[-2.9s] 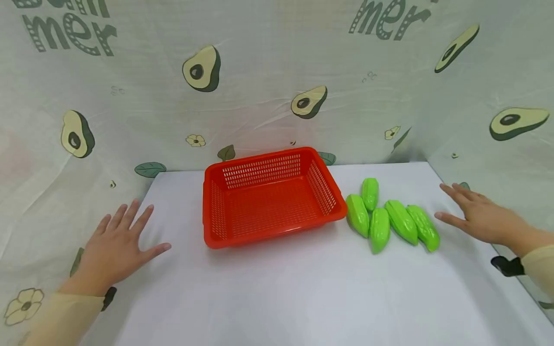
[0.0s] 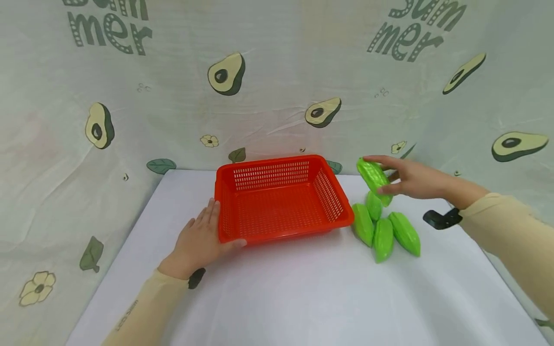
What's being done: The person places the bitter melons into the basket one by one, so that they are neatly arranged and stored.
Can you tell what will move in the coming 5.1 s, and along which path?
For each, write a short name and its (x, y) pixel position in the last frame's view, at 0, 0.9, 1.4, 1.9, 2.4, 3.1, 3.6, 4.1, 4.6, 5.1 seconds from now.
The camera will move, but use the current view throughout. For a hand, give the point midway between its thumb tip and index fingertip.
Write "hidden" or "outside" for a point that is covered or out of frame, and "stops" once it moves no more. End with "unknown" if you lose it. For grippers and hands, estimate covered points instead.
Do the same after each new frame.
green bitter melon: (375, 181) (247, 205) (242, 209) stops
right hand: (374, 177) (241, 201) (236, 204) (236, 205) (235, 206) (234, 205) (282, 170) (401, 203) (403, 226) (404, 232)

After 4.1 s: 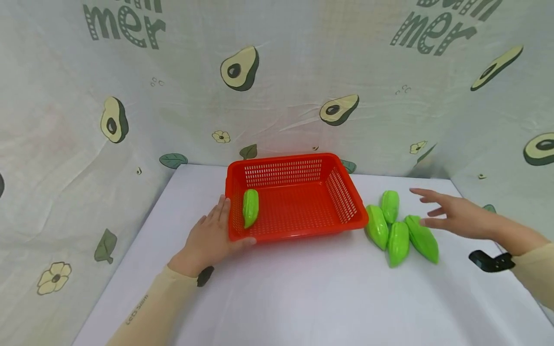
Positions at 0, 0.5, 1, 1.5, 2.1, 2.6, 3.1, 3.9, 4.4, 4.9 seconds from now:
green bitter melon: (422, 239) (422, 239) (422, 242) (422, 242) (422, 241) (429, 235) (423, 202) (320, 178) (277, 198) (268, 206)
right hand: (419, 206) (420, 231) (421, 237) (420, 237) (421, 237) (430, 231) (421, 199) (317, 174) (272, 196) (262, 203)

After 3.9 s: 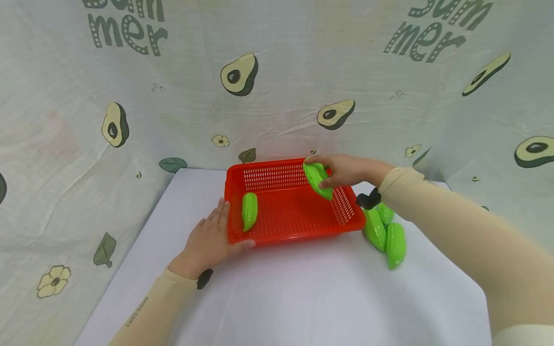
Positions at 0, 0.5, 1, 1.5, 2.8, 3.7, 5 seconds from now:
green bitter melon: (318, 180) (276, 200) (267, 208) stops
right hand: (314, 177) (271, 198) (261, 205) (259, 204) (406, 218) (407, 236) (396, 246)

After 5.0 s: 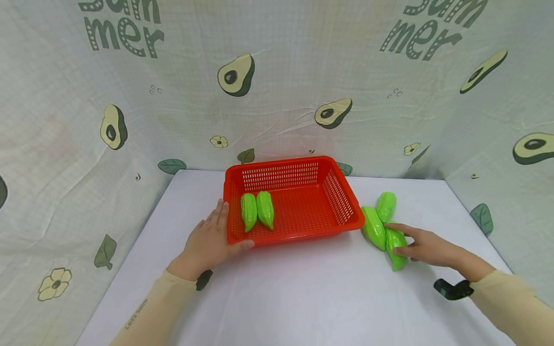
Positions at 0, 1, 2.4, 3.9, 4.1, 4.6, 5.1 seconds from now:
green bitter melon: (396, 248) (401, 245) (384, 187) (293, 194) (288, 197) (281, 204) (280, 207)
right hand: (394, 244) (400, 241) (383, 187) (288, 191) (283, 194) (276, 201) (273, 205)

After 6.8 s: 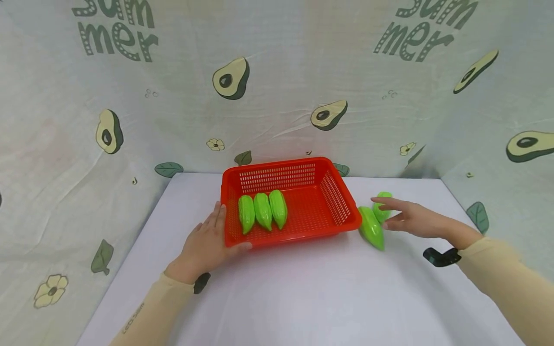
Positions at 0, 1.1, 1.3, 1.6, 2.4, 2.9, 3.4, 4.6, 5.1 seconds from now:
green bitter melon: (371, 228) (374, 230) (376, 233) (379, 238) (380, 241) (387, 243) (402, 233) (339, 179) (302, 193)
right hand: (381, 215) (377, 239) (379, 243) (381, 245) (378, 243) (387, 243) (405, 231) (340, 175) (298, 190)

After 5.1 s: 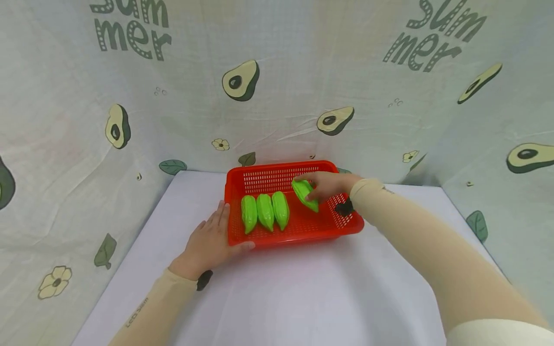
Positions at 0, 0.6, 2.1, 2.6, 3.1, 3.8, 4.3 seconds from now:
green bitter melon: (306, 194) (296, 206) stops
right hand: (302, 192) (292, 204) (335, 179) (392, 193) (404, 206) (386, 213) (385, 214)

